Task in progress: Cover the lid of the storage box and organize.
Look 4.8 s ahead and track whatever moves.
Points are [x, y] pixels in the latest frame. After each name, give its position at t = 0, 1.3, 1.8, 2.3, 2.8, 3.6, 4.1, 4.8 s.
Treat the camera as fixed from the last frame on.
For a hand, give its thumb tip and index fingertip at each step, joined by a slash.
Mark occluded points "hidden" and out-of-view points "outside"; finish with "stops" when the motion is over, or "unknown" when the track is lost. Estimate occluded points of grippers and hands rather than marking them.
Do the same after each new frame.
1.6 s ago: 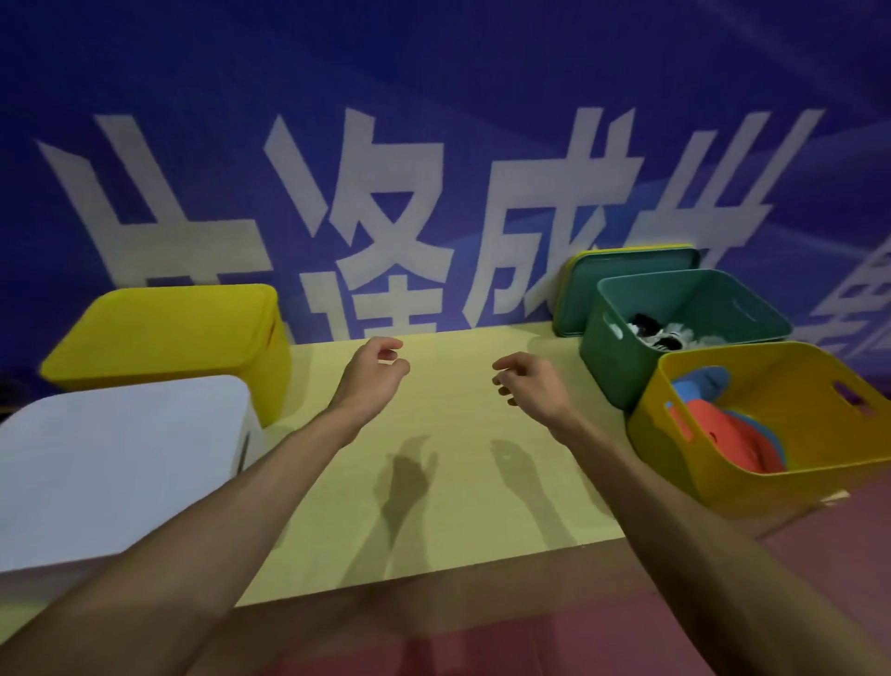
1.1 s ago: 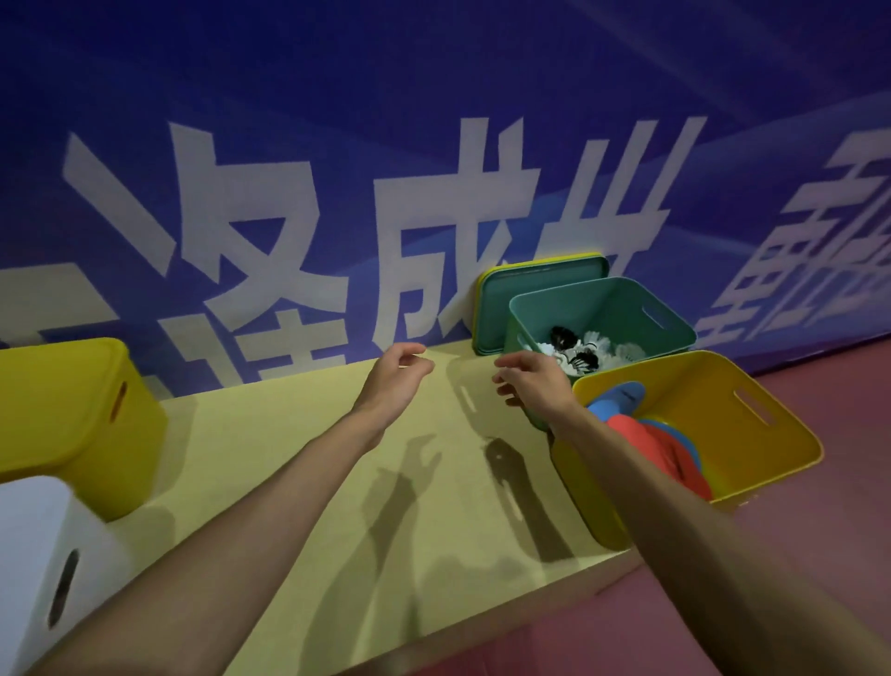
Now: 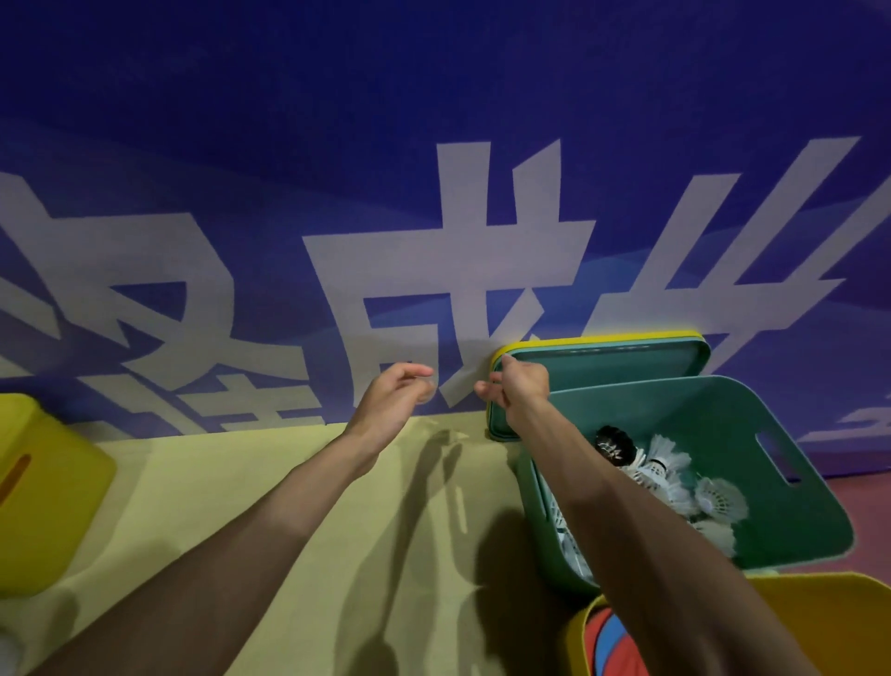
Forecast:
teal plastic lid: [599, 371] [529, 405] [396, 460] [252, 490] [447, 471] [693, 474] [671, 469] [664, 468]
left hand: [431, 382]/[437, 373] [420, 384]/[437, 412] [307, 445]/[313, 439] [124, 568]/[149, 520] [268, 558]/[287, 500] [574, 510]/[570, 477] [549, 492]/[541, 463] [557, 489]/[531, 455]
right hand: [505, 361]/[494, 373] [461, 375]/[451, 392] [327, 440]/[316, 461] [384, 461]/[407, 464] [638, 406]/[594, 412] [827, 471]/[829, 445] [804, 480]/[804, 456] [794, 487]/[793, 468]

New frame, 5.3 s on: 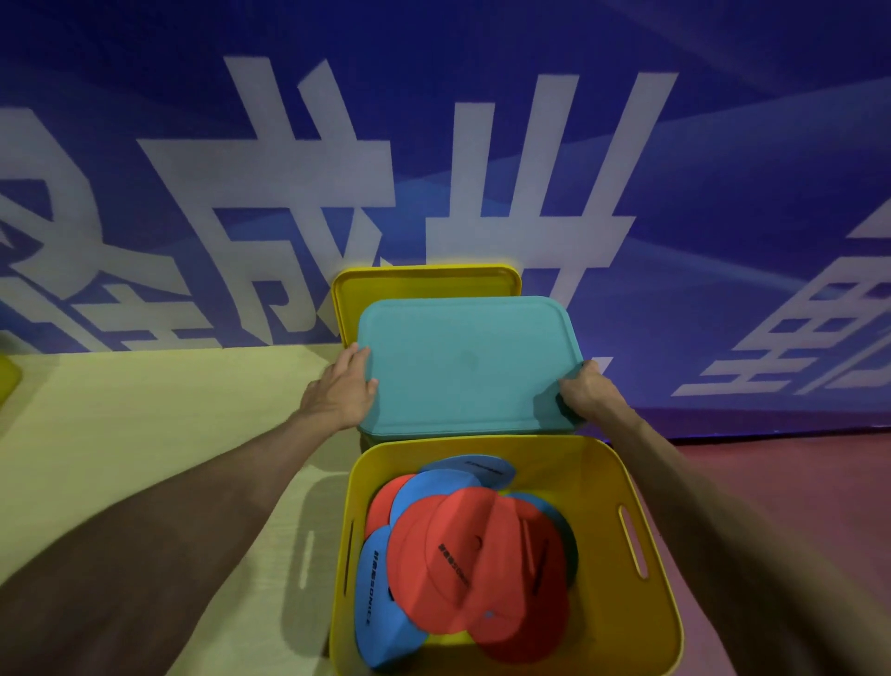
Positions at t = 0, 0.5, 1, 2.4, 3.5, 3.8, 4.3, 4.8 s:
yellow plastic lid: [427, 286] [427, 286] [428, 291] [349, 291] [518, 530] [500, 541] [493, 535] [492, 525]
left hand: [373, 376]/[365, 346] [340, 316]/[335, 303] [347, 270]/[338, 271] [208, 328]/[168, 318] [354, 597]/[340, 583] [338, 611]/[323, 592] [342, 611]/[329, 593] [343, 585]/[331, 574]
right hand: [563, 380]/[580, 375] [514, 313]/[525, 291] [495, 264]/[517, 272] [467, 303]/[513, 273] [677, 541]/[682, 524] [653, 555]/[654, 532] [643, 547]/[639, 548] [639, 541]/[640, 531]

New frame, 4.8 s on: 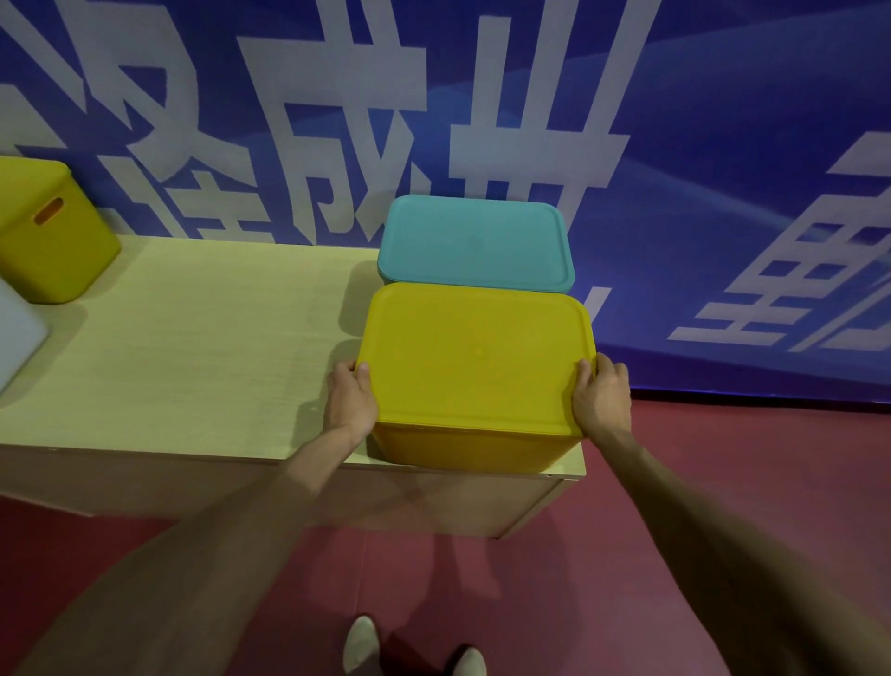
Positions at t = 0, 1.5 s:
left hand: [363, 362]/[354, 366] [401, 306]/[393, 275]
right hand: [585, 361]/[591, 365] [557, 320]/[570, 297]

